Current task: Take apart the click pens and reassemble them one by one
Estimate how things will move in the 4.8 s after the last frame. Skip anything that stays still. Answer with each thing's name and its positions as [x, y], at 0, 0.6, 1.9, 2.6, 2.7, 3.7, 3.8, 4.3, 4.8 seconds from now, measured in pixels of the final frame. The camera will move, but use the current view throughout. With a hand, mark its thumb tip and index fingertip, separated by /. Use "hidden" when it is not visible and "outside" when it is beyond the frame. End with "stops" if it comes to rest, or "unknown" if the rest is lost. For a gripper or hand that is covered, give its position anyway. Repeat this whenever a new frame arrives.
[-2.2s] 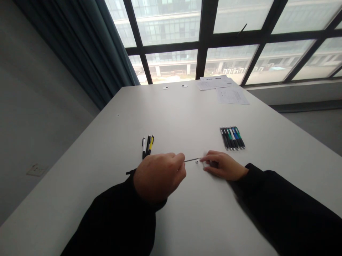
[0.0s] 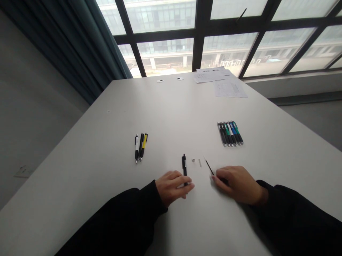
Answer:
left hand: [189, 192]/[192, 186] [179, 183]/[169, 191] [180, 183]/[170, 190] [180, 183]/[171, 189] [180, 183]/[171, 189] [180, 179]/[186, 179] stops
right hand: [213, 177]/[225, 185] [216, 173]/[230, 180] [215, 174]/[227, 181] [215, 174]/[225, 182] [215, 174]/[223, 180] [220, 175]/[212, 175] stops

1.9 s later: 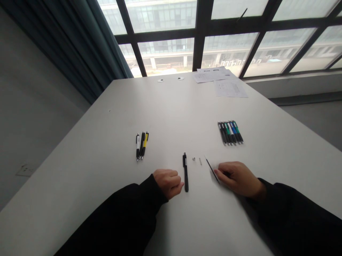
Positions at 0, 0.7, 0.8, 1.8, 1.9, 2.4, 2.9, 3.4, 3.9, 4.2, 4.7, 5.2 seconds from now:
black click pen barrel: [186, 172] [186, 172] [186, 172] [186, 172] [186, 172] [186, 172] [186, 172] [185, 173] [181, 176] [187, 189] [188, 211] [184, 217]
thin ink refill: [213, 171] [213, 171] [213, 171] [215, 171] [215, 171] [215, 171] [215, 172] [215, 177] [221, 180] [231, 175] [212, 183] [200, 187]
left hand: [181, 181]/[171, 188] [181, 181]/[172, 187] [181, 181]/[172, 187] [181, 177]/[187, 177] [181, 177]/[187, 177] [181, 178]/[187, 177] [181, 178]/[187, 177] [180, 177]/[188, 180] [182, 177]/[185, 179] [185, 192]/[187, 190] [189, 221]/[190, 214] [187, 220]/[188, 213]
right hand: [215, 172]/[227, 180] [215, 172]/[225, 180] [216, 172]/[223, 179] [221, 173]/[212, 174] [221, 173]/[212, 174] [219, 174]/[213, 174] [220, 174]/[213, 175] [221, 176]/[216, 179] [222, 182]/[221, 184] [231, 171]/[230, 167] [215, 180]/[215, 175] [202, 197]/[200, 189]

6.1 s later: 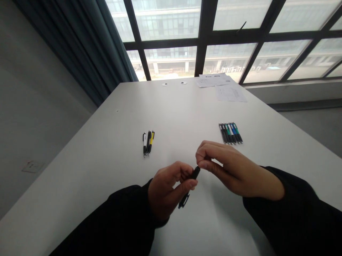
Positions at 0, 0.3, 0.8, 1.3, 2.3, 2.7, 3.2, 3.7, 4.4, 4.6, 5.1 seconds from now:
black click pen barrel: [190, 186] [188, 175] [186, 170] [188, 169] [192, 177] stops
thin ink refill: [199, 166] [196, 163] [193, 158] [195, 159] [201, 169] hidden hidden hidden hidden hidden hidden
small pen spring: [204, 158] [204, 158] [204, 158] [205, 159] [204, 164] [203, 165] [199, 170] [199, 168] [203, 168] hidden hidden
silver cone pen tip: [197, 156] [197, 156] [197, 156] [197, 156] [197, 156] [197, 156] [197, 156] [197, 157] [206, 165] [205, 166] [205, 168]
left hand: [195, 182]/[193, 180] [192, 176]/[190, 173] [186, 170]/[189, 169] [188, 172]/[189, 167] [196, 182]/[194, 178] [196, 182]/[194, 179] [195, 181]/[193, 178] [195, 181]/[193, 178] [193, 181]/[196, 178] stops
right hand: [203, 165]/[204, 170] [201, 164]/[202, 168] [207, 153]/[207, 153] [209, 159]/[210, 161] [204, 169]/[203, 167] [203, 171]/[201, 168] [204, 170]/[198, 164] [200, 158]/[196, 159] [211, 172]/[207, 167] [209, 173]/[206, 170] [208, 175]/[204, 172]

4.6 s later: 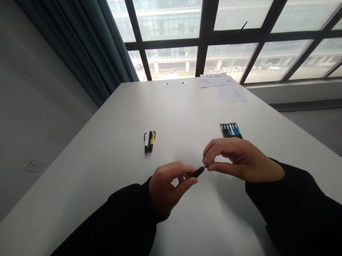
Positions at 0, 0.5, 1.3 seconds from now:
right hand: [211, 171]/[208, 168] [210, 173]/[206, 170] [203, 177]/[203, 170]

